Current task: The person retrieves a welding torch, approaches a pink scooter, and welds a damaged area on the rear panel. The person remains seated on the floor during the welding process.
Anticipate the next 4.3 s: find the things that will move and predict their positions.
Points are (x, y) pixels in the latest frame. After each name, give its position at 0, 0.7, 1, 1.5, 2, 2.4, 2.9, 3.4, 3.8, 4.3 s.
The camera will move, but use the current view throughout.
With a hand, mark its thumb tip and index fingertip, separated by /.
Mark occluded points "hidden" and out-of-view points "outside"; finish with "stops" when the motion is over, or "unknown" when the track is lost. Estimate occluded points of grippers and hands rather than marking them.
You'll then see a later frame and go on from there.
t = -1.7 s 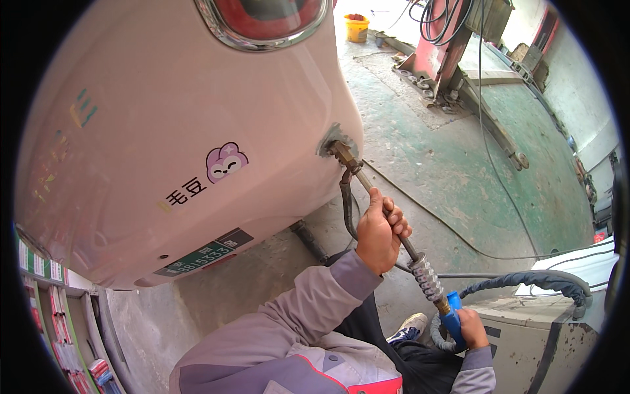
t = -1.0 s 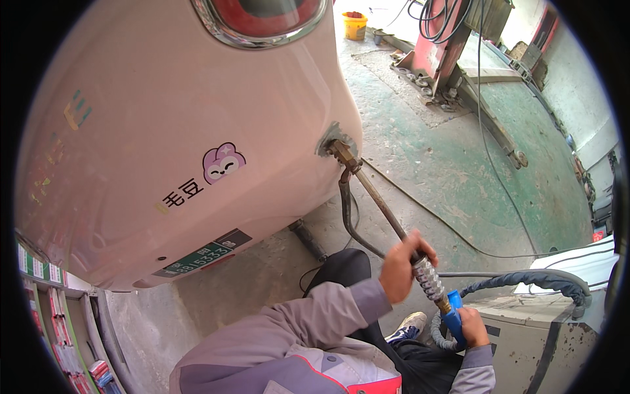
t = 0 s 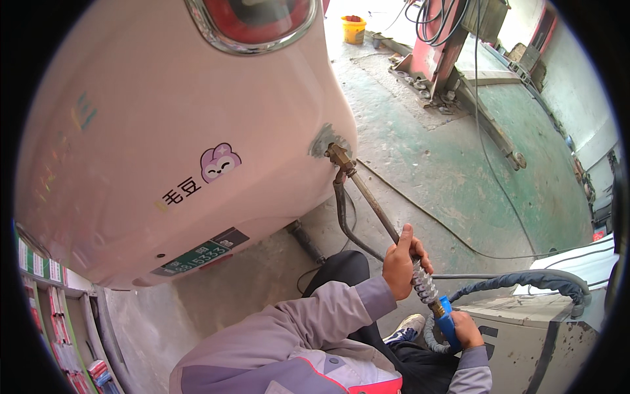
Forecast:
slide-hammer welding gun with blue handle: (397, 239) (396, 234) (397, 234) (398, 235) (398, 235) (398, 236) (397, 234) (408, 256) (395, 238) (397, 233)
left hand: (403, 225)/(420, 251) (403, 225)/(418, 249) (404, 223)/(420, 249) (405, 224)/(419, 249) (399, 208)/(407, 230) (403, 207)/(407, 226) (402, 209)/(405, 228) (427, 257)/(437, 276) (391, 230)/(409, 248) (379, 222)/(403, 249)
right hand: (448, 321)/(446, 323) (449, 320)/(447, 320) (454, 319)/(451, 317) (455, 319)/(454, 318) (455, 320)/(453, 317) (455, 319)/(454, 316) (454, 318)/(454, 317) (462, 324)/(467, 332) (456, 314)/(460, 320) (456, 313)/(458, 318)

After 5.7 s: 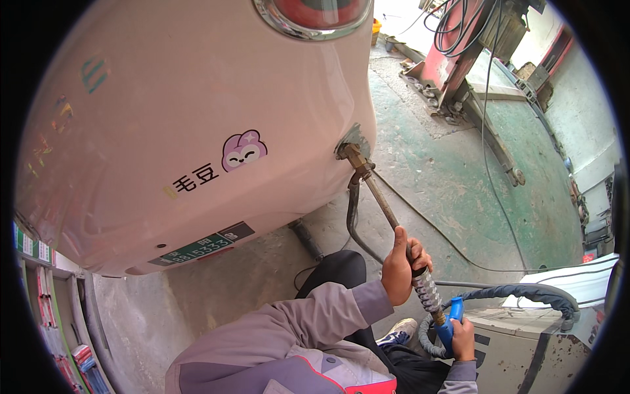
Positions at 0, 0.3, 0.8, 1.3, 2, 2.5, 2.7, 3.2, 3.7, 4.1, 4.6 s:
slide-hammer welding gun with blue handle: (403, 238) (402, 240) (403, 239) (403, 243) (414, 271) (404, 245) stops
left hand: (393, 227)/(413, 256) (392, 228)/(412, 256) (391, 228)/(413, 255) (405, 217)/(415, 240) (439, 260)/(439, 281) (396, 229)/(419, 253) (394, 228)/(417, 252) (394, 226)/(420, 251) (395, 226)/(421, 250) (395, 225)/(422, 250) (406, 218)/(420, 242)
right hand: (453, 321)/(454, 325) (453, 321)/(455, 325) (455, 319)/(456, 323) (456, 319)/(456, 325) (465, 329)/(465, 335) (448, 325)/(451, 325) (449, 322)/(453, 325) (456, 318)/(458, 323) (458, 317)/(459, 323) stops

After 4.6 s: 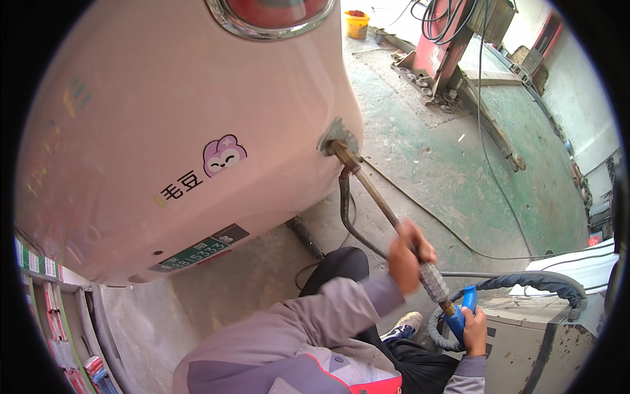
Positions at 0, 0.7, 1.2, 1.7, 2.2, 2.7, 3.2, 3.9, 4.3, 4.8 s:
slide-hammer welding gun with blue handle: (404, 236) (427, 272) (409, 237) (405, 230) (404, 231) (404, 230) (419, 252) (416, 242) (404, 239) (412, 238)
left hand: (399, 211)/(415, 234) (448, 264)/(447, 287) (398, 224)/(421, 246) (392, 215)/(415, 238) (392, 215)/(416, 237) (382, 190)/(401, 211) (429, 246)/(442, 262) (415, 234)/(432, 231) (412, 231)/(424, 233) (421, 233)/(430, 230)
right hand: (466, 309)/(467, 316) (477, 325)/(477, 335) (457, 312)/(459, 317) (453, 310)/(455, 310) (454, 313)/(453, 309) (454, 311)/(454, 312) (464, 319)/(463, 327) (454, 312)/(456, 318) stops

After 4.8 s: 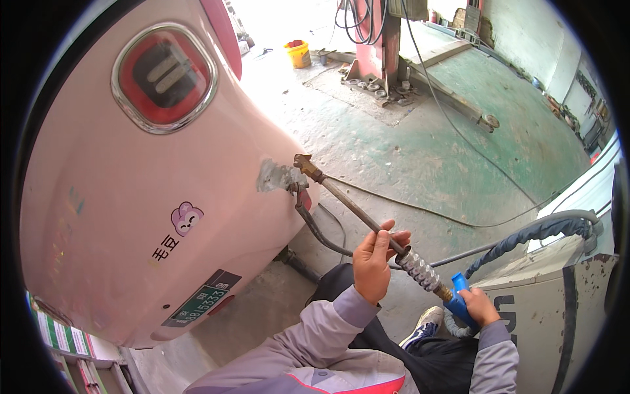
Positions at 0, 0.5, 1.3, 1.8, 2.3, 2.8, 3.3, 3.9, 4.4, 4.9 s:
slide-hammer welding gun with blue handle: (388, 238) (391, 237) (377, 237) (368, 243) (360, 247) stops
left hand: (381, 231)/(393, 225) (382, 230)/(391, 232) (366, 233)/(379, 232) (356, 241)/(368, 244) (351, 245)/(362, 249) (336, 217)/(347, 232) (346, 224)/(357, 240) (354, 233)/(368, 248) (301, 210)/(331, 227) (301, 206)/(330, 229)
right hand: (460, 293)/(467, 299) (460, 293)/(467, 298) (453, 294)/(459, 301) (439, 308)/(448, 311) (430, 314)/(440, 317) (425, 316)/(429, 318) stops

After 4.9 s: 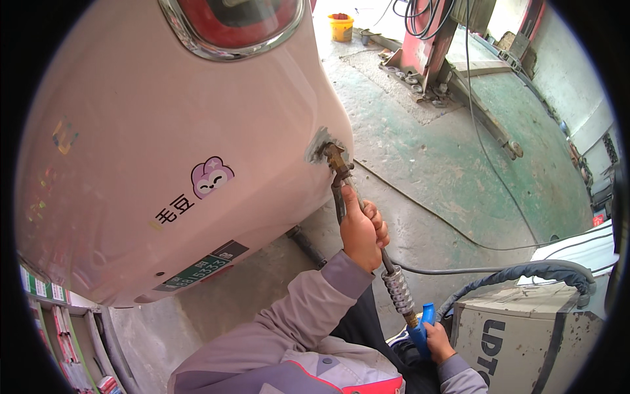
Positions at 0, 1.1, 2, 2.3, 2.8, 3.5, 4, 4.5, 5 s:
left hand: (340, 187)/(365, 220) (348, 192)/(369, 215) (354, 201)/(369, 217) (355, 206)/(372, 220) (373, 207)/(382, 226) (388, 208)/(391, 227) (360, 192)/(373, 210) (349, 177)/(357, 209) (368, 190)/(369, 208)
right hand: (422, 324)/(421, 328) (424, 322)/(425, 325) (426, 323)/(429, 324) (427, 323)/(432, 324) (430, 323)/(435, 325) (433, 321)/(436, 325) (435, 320)/(441, 323) (434, 321)/(440, 322) (433, 321)/(436, 326)

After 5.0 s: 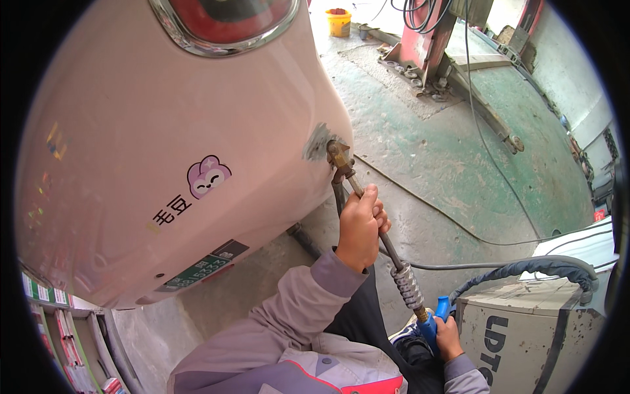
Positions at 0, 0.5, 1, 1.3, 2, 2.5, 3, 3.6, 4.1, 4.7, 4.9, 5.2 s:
left hand: (369, 186)/(370, 205) (365, 186)/(366, 202) (399, 235)/(405, 256) (401, 231)/(406, 255) (341, 176)/(361, 214) (340, 179)/(365, 213) (351, 184)/(369, 210) (373, 199)/(374, 211) (376, 203)/(374, 210) (376, 204)/(373, 209) (375, 206)/(373, 210) (378, 217)/(382, 217)

